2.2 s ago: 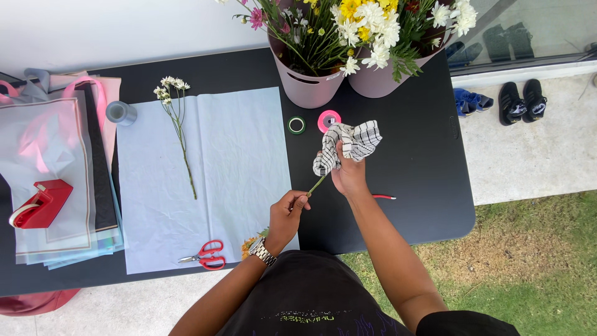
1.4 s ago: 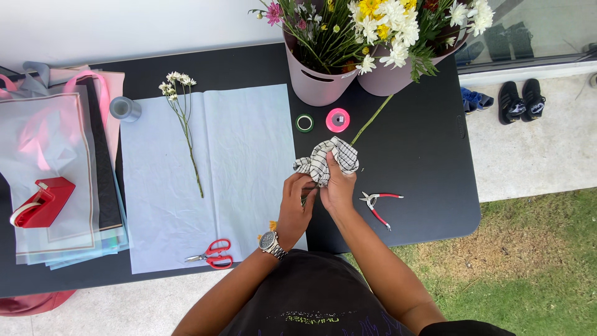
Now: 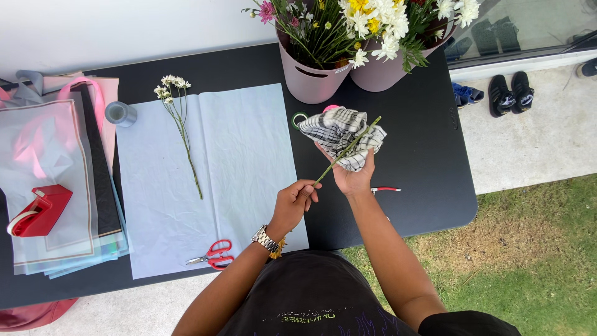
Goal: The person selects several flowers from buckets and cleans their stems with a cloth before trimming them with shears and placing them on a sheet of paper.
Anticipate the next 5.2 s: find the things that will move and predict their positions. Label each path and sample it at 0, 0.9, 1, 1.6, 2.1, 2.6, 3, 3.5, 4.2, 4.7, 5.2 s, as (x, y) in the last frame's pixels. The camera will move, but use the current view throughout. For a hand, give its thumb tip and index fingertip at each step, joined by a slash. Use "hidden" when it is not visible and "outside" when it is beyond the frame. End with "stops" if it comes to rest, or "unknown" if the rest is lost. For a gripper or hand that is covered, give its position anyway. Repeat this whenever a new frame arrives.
black and white checkered cloth: (343, 136) (337, 134) (362, 128) (402, 109) stops
orange flower stem: (317, 182) (307, 196) (301, 203) (304, 207) (315, 202) (313, 205) (309, 206) stops
red-handled pruning shears: (381, 190) (381, 190) (381, 190) (379, 194) (385, 193) (382, 175) (384, 169) (383, 171) (379, 177) (373, 179) (372, 180)
left hand: (308, 185)/(320, 186) (299, 203)/(302, 203) (296, 209)/(298, 208) (302, 207)/(304, 208) (312, 203)/(314, 204) (310, 206)/(312, 205) (307, 207)/(309, 205) stops
right hand: (375, 140)/(357, 123) (364, 137)/(350, 128) (382, 130)/(373, 123) (369, 212)/(383, 178) (372, 213)/(381, 198) (369, 195)/(362, 183) (371, 191)/(365, 187) (369, 192)/(364, 191) (368, 195)/(366, 194) (363, 196)/(360, 194) (366, 197)/(363, 198)

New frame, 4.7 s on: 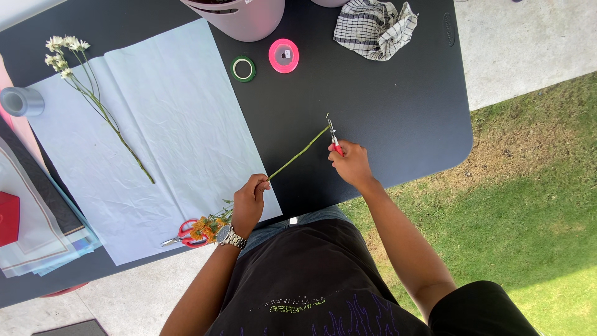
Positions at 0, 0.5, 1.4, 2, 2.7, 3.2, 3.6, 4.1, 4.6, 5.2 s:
black and white checkered cloth: (374, 30) (374, 30) (374, 30) (374, 30) (378, 24) (382, 57) (367, 112) (379, 52) (371, 38) (371, 38)
orange flower stem: (267, 180) (266, 181) (262, 179) (253, 190) (219, 195) (226, 191) (300, 167) (278, 171) (237, 176) (167, 165)
red-handled pruning shears: (335, 140) (336, 138) (330, 135) (343, 144) (347, 148) stops
left hand: (264, 182)/(266, 180) (266, 183)/(268, 180) (265, 176)/(267, 176) (264, 182)/(263, 182) (236, 185)/(236, 185) (237, 185)/(239, 185) (307, 160)/(309, 161) (282, 164)/(285, 164) (250, 168)/(251, 167) (157, 192)/(154, 184)
right hand: (332, 153)/(330, 151) (337, 152)/(335, 153) (331, 147)/(332, 151) (330, 155)/(358, 134) (382, 36)/(419, 50) (397, 74)/(394, 61) (363, 115)/(362, 98) (400, 59)/(392, 44) (273, 147)/(266, 133) (196, 167)/(189, 171)

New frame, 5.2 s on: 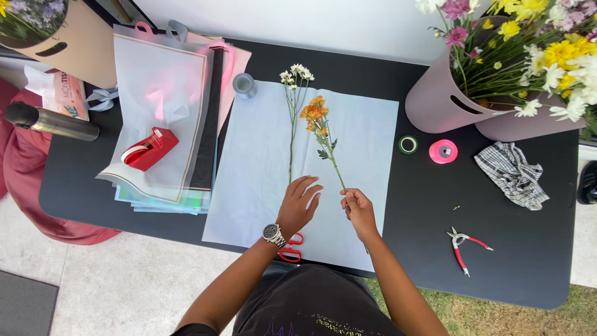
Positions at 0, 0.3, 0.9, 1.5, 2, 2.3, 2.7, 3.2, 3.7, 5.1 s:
orange flower stem: (340, 179) (308, 156) (294, 122) (287, 124) stops
left hand: (319, 194)/(322, 187) (272, 185)/(273, 183) (292, 148)/(290, 149) (285, 150)/(286, 151) (258, 182)/(263, 180) (273, 228)/(278, 230) (348, 221)/(349, 224) (372, 309)/(370, 310) (386, 294)/(385, 294) (449, 70)/(438, 58)
right hand: (350, 193)/(341, 193) (312, 171)/(308, 171) (297, 137)/(296, 136) (289, 140)/(292, 137) (291, 177)/(291, 174) (299, 242)/(298, 240) (368, 237)/(367, 232) (395, 329)/(394, 335) (381, 300)/(381, 310) (499, 89)/(492, 83)

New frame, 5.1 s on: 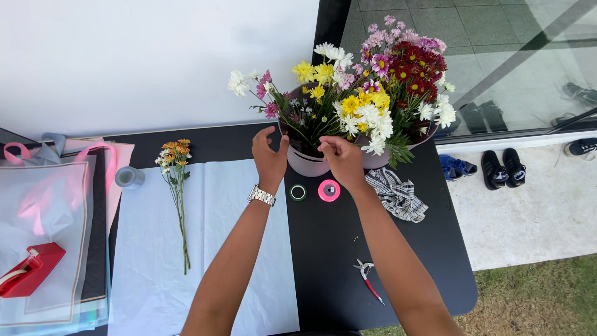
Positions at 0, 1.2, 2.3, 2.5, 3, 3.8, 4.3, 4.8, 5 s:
white flower stem with large bloom and buds: (271, 107) (283, 113) (309, 106) (293, 108) (269, 114) (274, 124) (265, 163) (288, 186) (299, 222)
left hand: (282, 136)/(272, 128) (276, 123)/(279, 113) (303, 136)/(294, 116) (305, 125)/(303, 113) (286, 118)/(289, 115) (310, 159)/(307, 154) (288, 145)/(286, 144) (287, 179)/(290, 179) (300, 217)/(302, 214)
right hand: (325, 143)/(321, 138) (302, 130)/(301, 125) (305, 130)/(303, 131) (307, 129)/(302, 127) (306, 139)/(299, 121) (301, 134)/(298, 133) (294, 145)/(290, 128) (323, 214)/(318, 207) (383, 212)/(388, 207)

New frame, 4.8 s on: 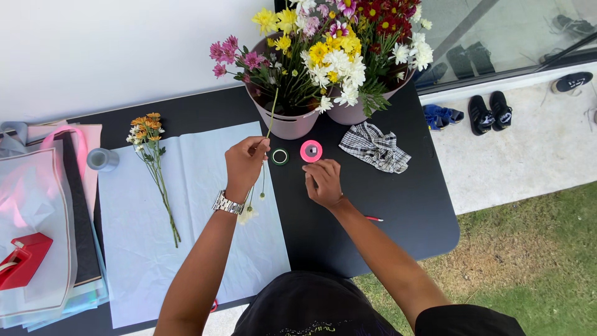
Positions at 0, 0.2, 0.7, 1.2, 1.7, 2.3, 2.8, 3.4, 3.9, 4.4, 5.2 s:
black and white checkered cloth: (375, 147) (375, 147) (375, 147) (375, 147) (379, 139) (360, 171) (341, 193) (324, 214) (332, 210) (315, 225) (315, 222)
white flower stem with large bloom and buds: (265, 147) (281, 183) (305, 231) (317, 227) (316, 228) (323, 211) (319, 220) (310, 224) (311, 230) (306, 224) (308, 217)
left hand: (264, 140)/(268, 140) (282, 178)/(284, 175) (307, 230)/(310, 228) (322, 223)/(324, 222) (320, 226)/(322, 225) (322, 207)/(325, 206) (322, 214)/(325, 214) (312, 215)/(316, 216) (313, 231)/(316, 230) (306, 219)/(307, 215) (306, 220)/(307, 211)
right hand: (307, 173)/(301, 167) (369, 167)/(373, 160) (360, 151)/(362, 151) (374, 148)/(372, 148) (363, 146)/(384, 128) (355, 174)/(366, 166) (343, 183)/(331, 188) (332, 197)/(320, 201) (337, 192)/(329, 195) (323, 210)/(318, 206) (324, 205)/(319, 206)

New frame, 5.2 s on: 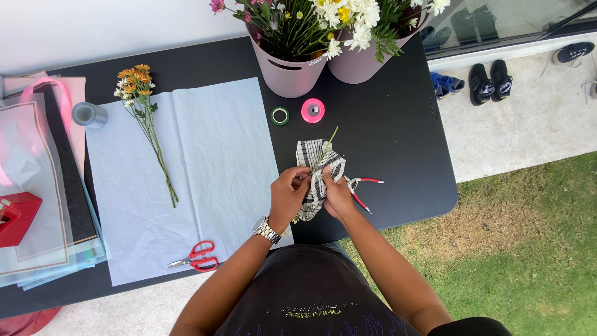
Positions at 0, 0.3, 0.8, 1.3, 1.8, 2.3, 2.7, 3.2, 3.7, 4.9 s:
black and white checkered cloth: (319, 175) (334, 167) (338, 155) (328, 174) (349, 163) (390, 97) stops
red-handled pruning shears: (357, 187) (357, 187) (357, 187) (357, 187) (357, 187) (357, 187) (362, 182) (369, 170) (356, 172) (354, 170)
white flower stem with large bloom and buds: (310, 175) (311, 187) (313, 192) (312, 197) (306, 196) (292, 206) (301, 189) (313, 183) (305, 187) (305, 189)
left hand: (307, 177)/(309, 168) (312, 188)/(315, 181) (316, 190)/(315, 186) (316, 193)/(316, 188) (308, 198)/(309, 195) (295, 206)/(295, 202) (304, 189)/(304, 187) (316, 181)/(317, 180) (308, 186)/(310, 185) (308, 188)/(310, 187)
right hand: (326, 163)/(321, 165) (330, 154)/(331, 152) (346, 143)/(338, 146) (325, 165)/(328, 161) (349, 151)/(352, 157) (385, 114)/(388, 115) (351, 207)/(367, 178) (366, 182)/(352, 180) (342, 195)/(337, 185) (341, 195)/(338, 186)

